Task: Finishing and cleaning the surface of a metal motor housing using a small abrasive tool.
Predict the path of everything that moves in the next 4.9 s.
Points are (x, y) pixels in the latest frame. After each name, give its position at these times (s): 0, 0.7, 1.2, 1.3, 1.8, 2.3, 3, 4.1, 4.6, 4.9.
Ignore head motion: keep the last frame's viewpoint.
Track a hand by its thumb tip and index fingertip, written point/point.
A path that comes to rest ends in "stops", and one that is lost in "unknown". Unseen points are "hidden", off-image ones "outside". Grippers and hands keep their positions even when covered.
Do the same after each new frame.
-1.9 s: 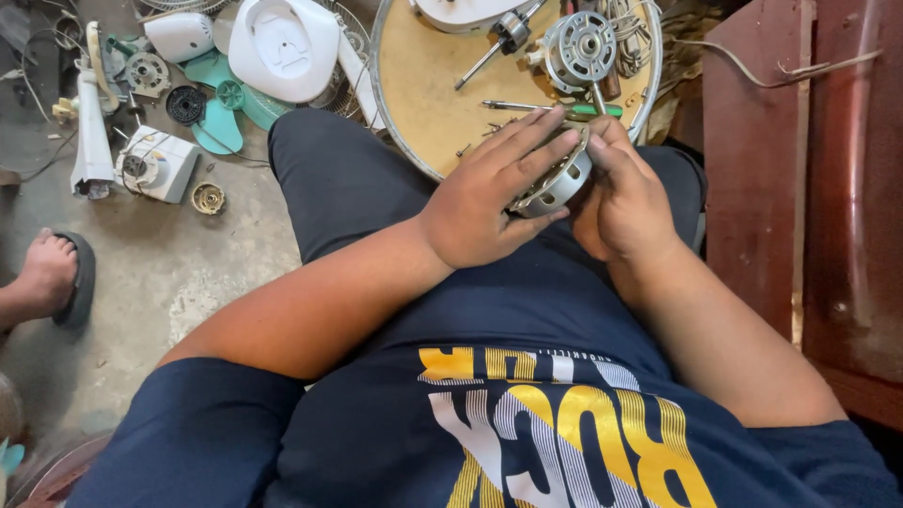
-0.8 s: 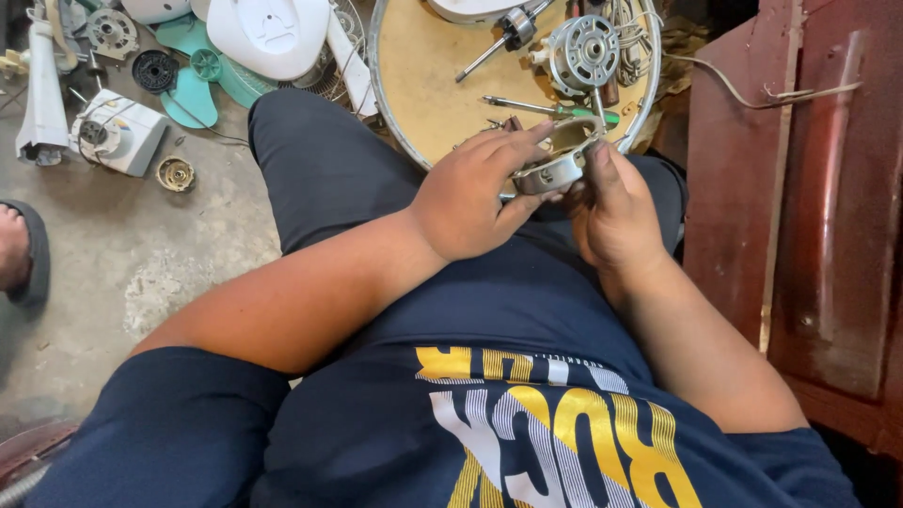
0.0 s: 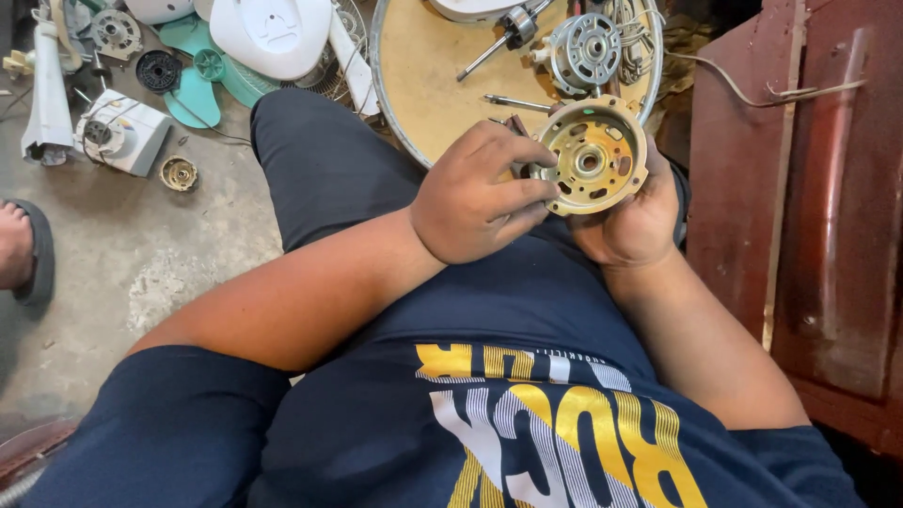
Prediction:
round perforated metal motor housing: (588, 157) (562, 168) (518, 145) (518, 150) (503, 147) (499, 131) (491, 126) (517, 163) (523, 169) (522, 182)
folded dark brown sandpaper: hidden hidden hidden hidden (540, 174) (526, 155) (537, 142) (575, 146) (544, 140) (524, 160)
left hand: (555, 195)/(557, 190) (552, 201)/(587, 117) (480, 112)/(533, 74) (480, 110)/(546, 83) (490, 116)/(497, 85) (493, 106)/(499, 85) (478, 105)/(485, 112) (521, 139)/(521, 131) (544, 189)/(541, 161) (520, 201)/(535, 163)
right hand: (658, 139)/(611, 140) (593, 173)/(585, 134) (521, 192)/(580, 101) (511, 196)/(561, 103) (557, 154)/(564, 109) (521, 174)/(539, 139) (549, 154)/(547, 140) (585, 146)/(600, 123) (551, 181)/(543, 153) (521, 184)/(521, 171)

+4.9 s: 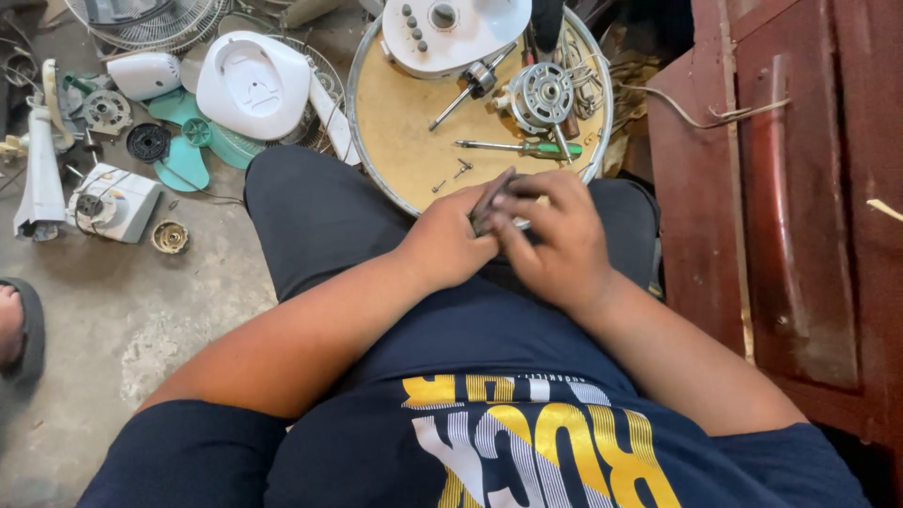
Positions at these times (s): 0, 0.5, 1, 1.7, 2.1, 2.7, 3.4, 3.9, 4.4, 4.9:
round perforated metal motor housing: (498, 214) (494, 214) (488, 211) (485, 203) (482, 202) (479, 198) (485, 200) (481, 198) (494, 198) (484, 195)
folded dark brown sandpaper: (494, 196) (505, 188) (503, 187) (494, 188) (493, 184) (498, 177) (502, 177) (509, 168) (520, 175) (520, 170)
left hand: (498, 233)/(509, 196) (500, 231)/(502, 176) (498, 225)/(499, 167) (493, 218)/(489, 167) (492, 213)/(488, 160) (484, 214)/(495, 151) (491, 216)/(501, 157) (493, 217)/(493, 164) (509, 222)/(513, 163) (497, 194)/(486, 175)
right hand: (493, 218)/(492, 206) (506, 195)/(510, 192) (500, 196)/(507, 194) (490, 210)/(495, 190) (494, 194)/(498, 190) (501, 180)/(503, 178) (514, 179)/(515, 176) (518, 183)/(524, 189) (531, 182)/(536, 176) (522, 178)/(527, 171)

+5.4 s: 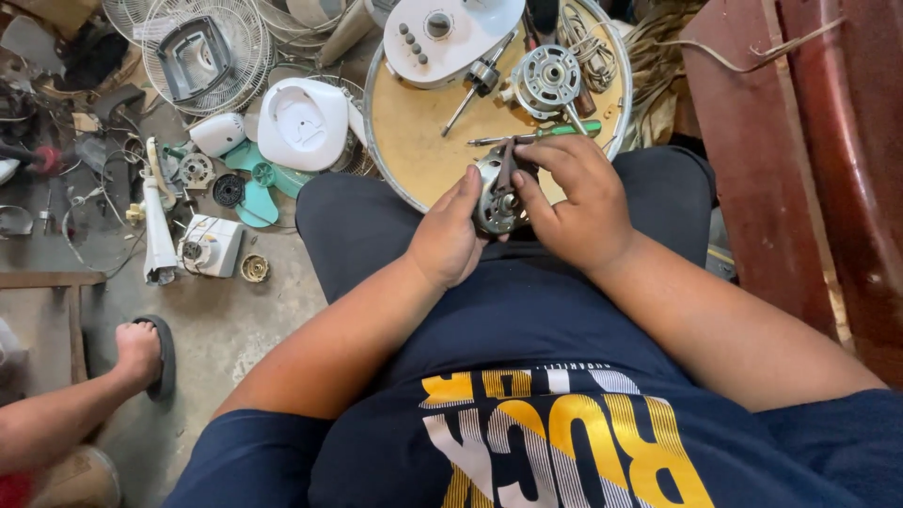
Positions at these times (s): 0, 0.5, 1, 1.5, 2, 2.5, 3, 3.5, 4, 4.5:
round perforated metal motor housing: (499, 193) (504, 187) (506, 190) (506, 192) (489, 191) (489, 197) (474, 198) (487, 179) (503, 180) (504, 181)
folded dark brown sandpaper: (508, 167) (509, 182) (509, 186) (531, 161) (497, 162) (486, 165) (474, 165) (507, 145) (522, 160) (507, 162)
left hand: (472, 158)/(505, 177) (490, 179)/(515, 142) (487, 184)/(513, 148) (490, 168)/(511, 149) (456, 165)/(502, 178) (455, 160)/(493, 189) (445, 158)/(487, 174) (446, 169)/(482, 175) (474, 171)/(496, 151) (477, 171)/(494, 156)
right hand: (511, 174)/(508, 158) (512, 180)/(516, 172) (511, 183)/(515, 179) (527, 159)/(530, 160) (490, 198)/(485, 170) (479, 234)/(473, 168) (466, 273)/(461, 179) (494, 213)/(497, 138) (527, 190)/(508, 169) (496, 199)/(502, 160)

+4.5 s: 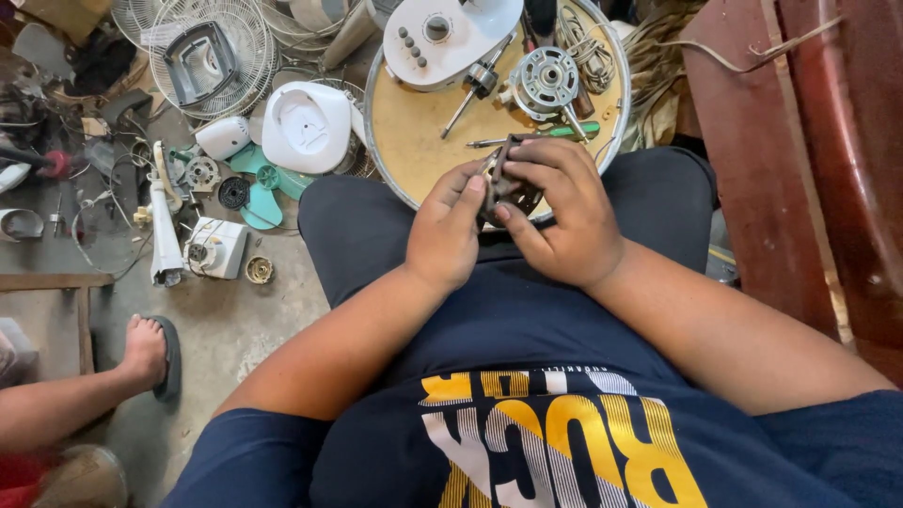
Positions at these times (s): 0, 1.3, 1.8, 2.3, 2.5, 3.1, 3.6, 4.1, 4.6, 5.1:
round perforated metal motor housing: (504, 186) (489, 222) (516, 207) (499, 197) (492, 198) (471, 194) (478, 191) (486, 197) (489, 191) (494, 195)
folded dark brown sandpaper: (505, 168) (487, 201) (536, 161) (516, 173) (499, 179) (474, 174) (485, 173) (493, 193) (511, 200) (510, 210)
left hand: (477, 177)/(495, 162) (482, 157)/(508, 181) (490, 161)/(519, 175) (490, 189)/(490, 161) (466, 164)/(492, 146) (425, 154)/(476, 140) (432, 159)/(480, 146) (441, 170)/(483, 144) (473, 184)/(475, 137) (467, 166)/(483, 141)
right hand: (494, 204)/(500, 166) (489, 246)/(480, 231) (549, 178)/(575, 186) (499, 207)/(508, 177) (486, 232)/(487, 165) (474, 259)/(454, 188) (479, 222)/(477, 173) (496, 199)/(495, 199) (514, 183)/(515, 186) (510, 204)/(516, 199)

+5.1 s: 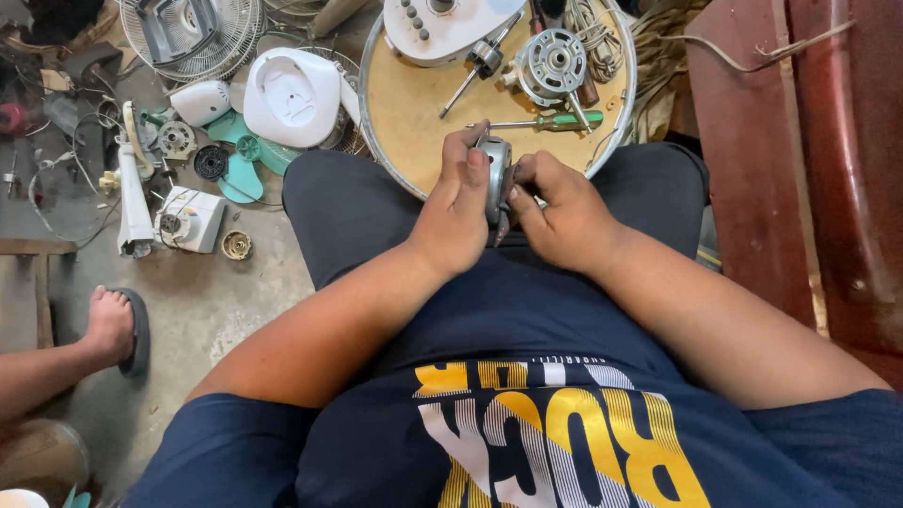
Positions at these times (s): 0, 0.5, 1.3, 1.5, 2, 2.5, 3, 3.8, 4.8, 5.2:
round perforated metal motor housing: (495, 181) (501, 170) (503, 173) (505, 167) (484, 175) (482, 178) (485, 178) (479, 179) stops
folded dark brown sandpaper: (508, 198) (515, 202) (518, 197) (529, 189) (534, 198) (542, 196) (525, 194) (512, 194) (490, 223) (528, 174)
left hand: (473, 148)/(486, 124) (503, 168)/(493, 115) (509, 166)/(507, 122) (507, 171)/(504, 109) (446, 162)/(478, 114) (440, 161)/(483, 120) (445, 158)/(486, 118) (429, 153)/(483, 119) (425, 135)/(467, 160) (426, 136)/(472, 162)
right hand: (509, 191)/(516, 187) (519, 184)/(534, 181) (529, 202)/(541, 190) (536, 181)/(545, 177) (548, 184)/(547, 178) (557, 175)/(546, 178) (550, 176)/(534, 168) (522, 189)/(517, 182) (504, 206)/(493, 203) (539, 170)/(533, 162)

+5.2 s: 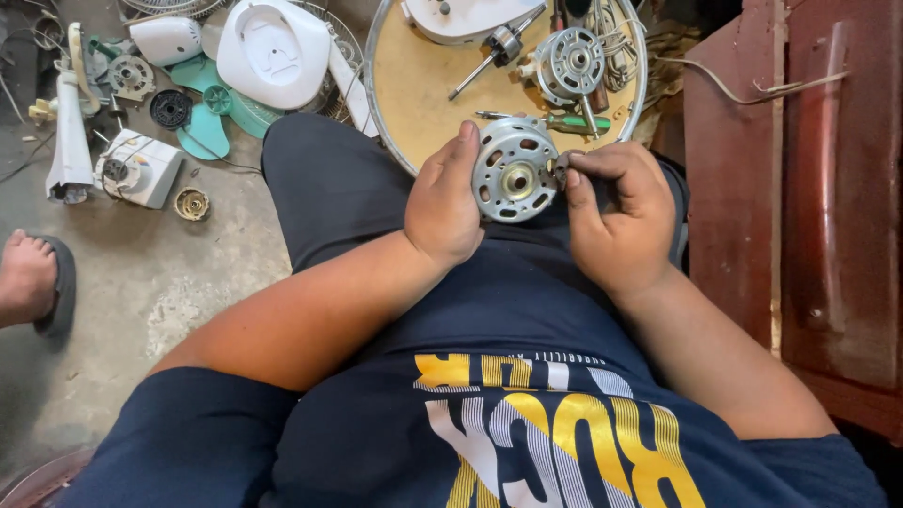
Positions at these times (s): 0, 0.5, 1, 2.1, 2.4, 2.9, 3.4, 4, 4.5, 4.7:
round perforated metal motor housing: (515, 171) (522, 165) (522, 172) (522, 175) (530, 185) (525, 173) (523, 173) (526, 180) (523, 177) (522, 171)
folded dark brown sandpaper: (560, 171) (572, 160) (567, 189) (570, 174) (584, 163) (597, 155) (559, 196) (563, 165) (567, 184) (558, 184)
left hand: (474, 113)/(512, 149) (559, 176)/(528, 134) (543, 169)/(522, 146) (547, 176)/(525, 157) (556, 185)/(535, 165) (546, 173)/(523, 152) (547, 174)/(522, 146) (553, 177)/(533, 144) (545, 169)/(524, 142) (535, 152)/(522, 134)
right hand: (572, 168)/(568, 160) (561, 174)/(585, 153) (551, 201)/(571, 137) (565, 185)/(559, 164) (590, 171)/(569, 167) (611, 157)/(585, 166) (554, 190)/(563, 156) (562, 167)/(557, 180) (562, 187)/(551, 170) (557, 191)/(549, 160)

